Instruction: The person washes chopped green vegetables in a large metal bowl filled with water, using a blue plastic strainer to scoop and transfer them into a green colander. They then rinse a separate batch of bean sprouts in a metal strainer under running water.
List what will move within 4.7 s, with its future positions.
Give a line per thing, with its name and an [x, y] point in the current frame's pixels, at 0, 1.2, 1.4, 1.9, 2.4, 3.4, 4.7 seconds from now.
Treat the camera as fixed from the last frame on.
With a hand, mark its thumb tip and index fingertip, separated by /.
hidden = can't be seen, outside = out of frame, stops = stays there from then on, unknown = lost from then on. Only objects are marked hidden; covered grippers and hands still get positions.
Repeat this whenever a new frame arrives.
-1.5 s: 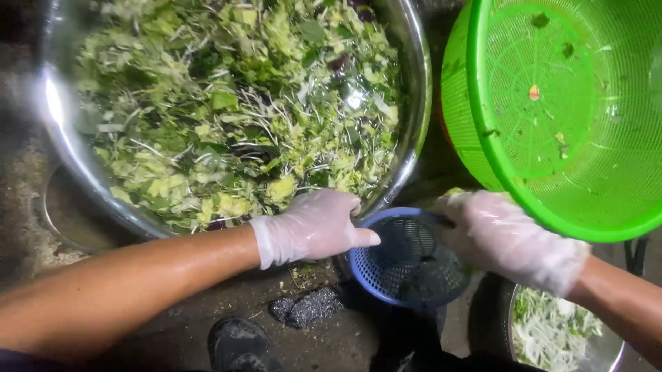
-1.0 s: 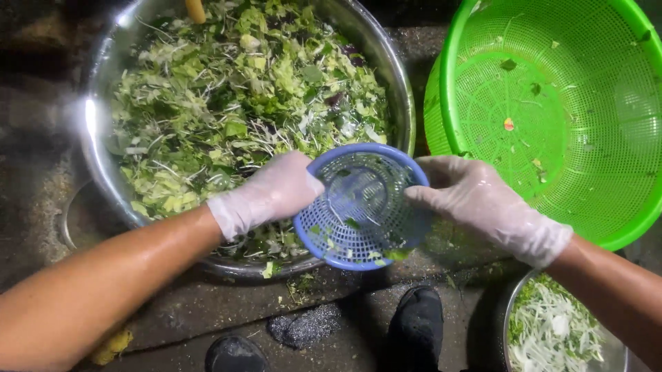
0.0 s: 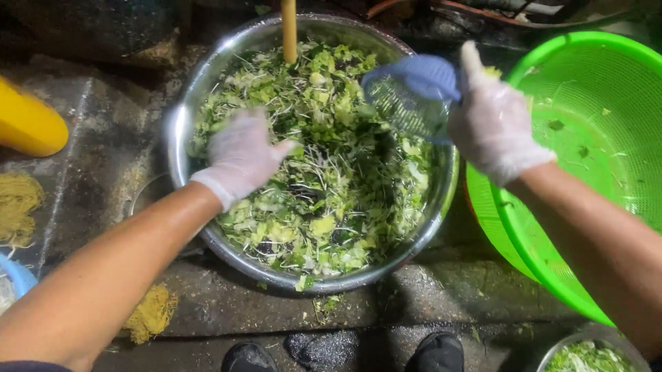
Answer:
small blue plastic strainer: [416, 98] [377, 135] [378, 134] [405, 100] [427, 93] outside outside
chopped green vegetables: [316, 160] [325, 143] [329, 140] [350, 113] [369, 105] outside [353, 160]
left hand: [302, 143]/[266, 116] [291, 100]/[287, 125] [294, 112]/[290, 134] [321, 68]/[298, 106] [344, 62]/[309, 99] outside/[607, 77] [400, 127]/[381, 104]
right hand: [471, 105]/[459, 82] [377, 156]/[383, 146] [378, 160]/[383, 145] [402, 133]/[405, 123] [423, 128]/[426, 117] outside outside

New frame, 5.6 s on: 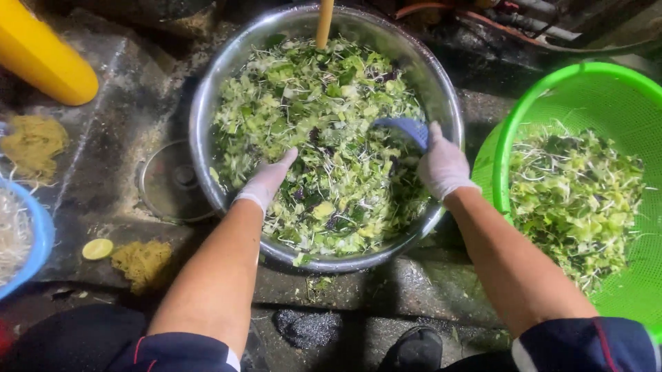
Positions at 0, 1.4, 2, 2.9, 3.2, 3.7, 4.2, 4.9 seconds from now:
small blue plastic strainer: [401, 136] [379, 150] [605, 110] outside outside outside outside [403, 93]
chopped green vegetables: [326, 155] [332, 136] [516, 75] [581, 215] [579, 220] [331, 149] stops
left hand: [303, 148]/[267, 163] [333, 115]/[298, 127] [555, 60]/[458, 71] [562, 212]/[600, 176] [600, 160]/[617, 166] [611, 156]/[614, 134] [296, 136]/[265, 108] [286, 108]/[268, 94]
right hand: [427, 165]/[427, 126] [371, 176]/[372, 171] [570, 144]/[566, 134] outside outside outside outside [437, 124]/[442, 69]

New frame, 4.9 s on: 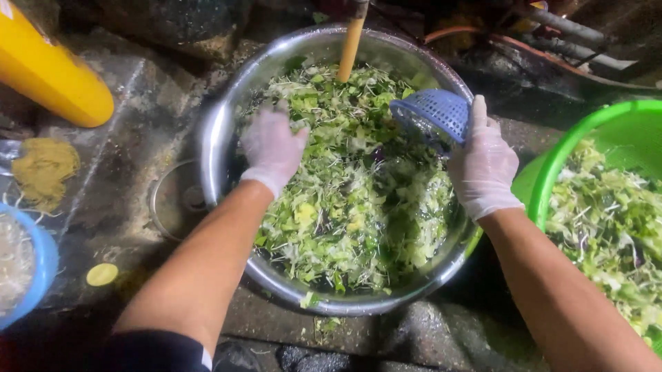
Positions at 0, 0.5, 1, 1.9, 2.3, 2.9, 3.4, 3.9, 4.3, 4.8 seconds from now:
small blue plastic strainer: [432, 119] [351, 91] [334, 95] [405, 145] [407, 181] [387, 200] [379, 195] [448, 153] outside outside
chopped green vegetables: [341, 181] [334, 190] [338, 184] [343, 187] [350, 192] [353, 206] [338, 202] [396, 161] outside outside
left hand: [305, 130]/[287, 113] [355, 161]/[339, 142] [302, 126]/[281, 95] [309, 172]/[288, 176] [330, 189]/[303, 201] [352, 165]/[330, 188] [344, 172]/[301, 179] [407, 137]/[364, 155] outside outside
right hand: [469, 155]/[478, 95] [400, 99]/[381, 51] [376, 88]/[337, 61] [443, 167]/[424, 133] [435, 206]/[424, 182] [387, 238]/[394, 229] [389, 229]/[382, 229] [442, 198]/[434, 200] outside outside

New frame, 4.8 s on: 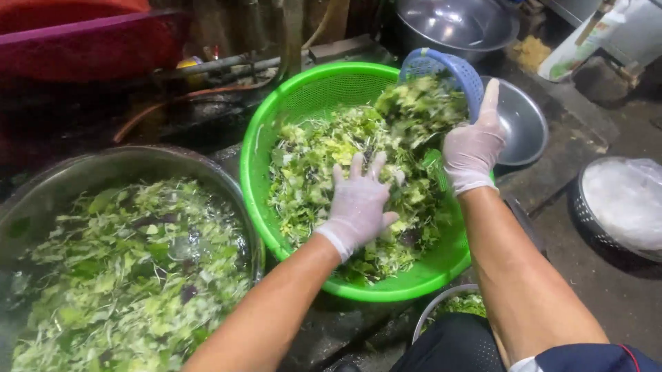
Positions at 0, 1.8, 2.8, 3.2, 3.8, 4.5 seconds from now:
small blue plastic strainer: [442, 95] [307, 106] [198, 227] [205, 254] [202, 286] [160, 282]
chopped green vegetables: [378, 165] [116, 304] [92, 312] [108, 317] [117, 326] [131, 298]
left hand: [394, 213]/[383, 191] [104, 257]/[84, 245] [90, 313]/[80, 312] [110, 323]/[106, 325] [126, 295]/[146, 315] [1, 345]/outside
right hand: [471, 130]/[493, 78] [319, 92]/[318, 97] [232, 228]/[211, 205] [237, 264]/[226, 248] [213, 313]/[223, 304] [222, 265]/[219, 270]

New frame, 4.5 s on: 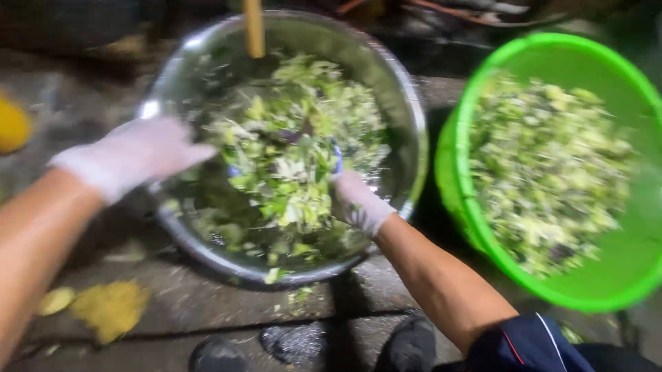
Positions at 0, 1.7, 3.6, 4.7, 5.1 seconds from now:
small blue plastic strainer: [287, 165] hidden [325, 175] [297, 159] [557, 63]
chopped green vegetables: [284, 167] [305, 159] [291, 212] [299, 165] [542, 79]
left hand: [218, 152]/[188, 147] [250, 245]/[266, 226] [279, 181]/[266, 192] [199, 188]/[185, 186] [203, 188]/[190, 171]

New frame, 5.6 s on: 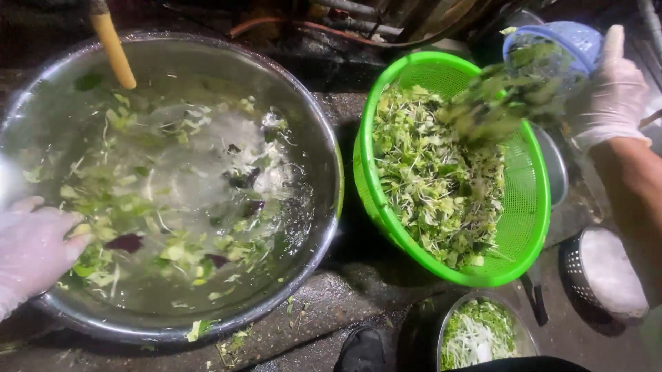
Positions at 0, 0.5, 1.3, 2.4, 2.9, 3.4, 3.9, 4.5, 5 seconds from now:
small blue plastic strainer: [553, 62] [392, 78] [151, 103] [215, 215] [249, 117] [243, 200] [137, 210] [357, 98] [527, 79]
chopped green vegetables: [502, 101] [435, 176] [164, 163] [233, 219] [266, 123] [249, 208] [150, 210] [363, 98] [446, 166]
left hand: [90, 232]/[77, 219] [85, 219]/[74, 195] [88, 213]/[23, 166] [95, 218]/[58, 180] [95, 215]/[58, 179] [98, 216]/[58, 178] [92, 213]/[71, 186] [96, 219]/[65, 194] [93, 220]/[66, 192]

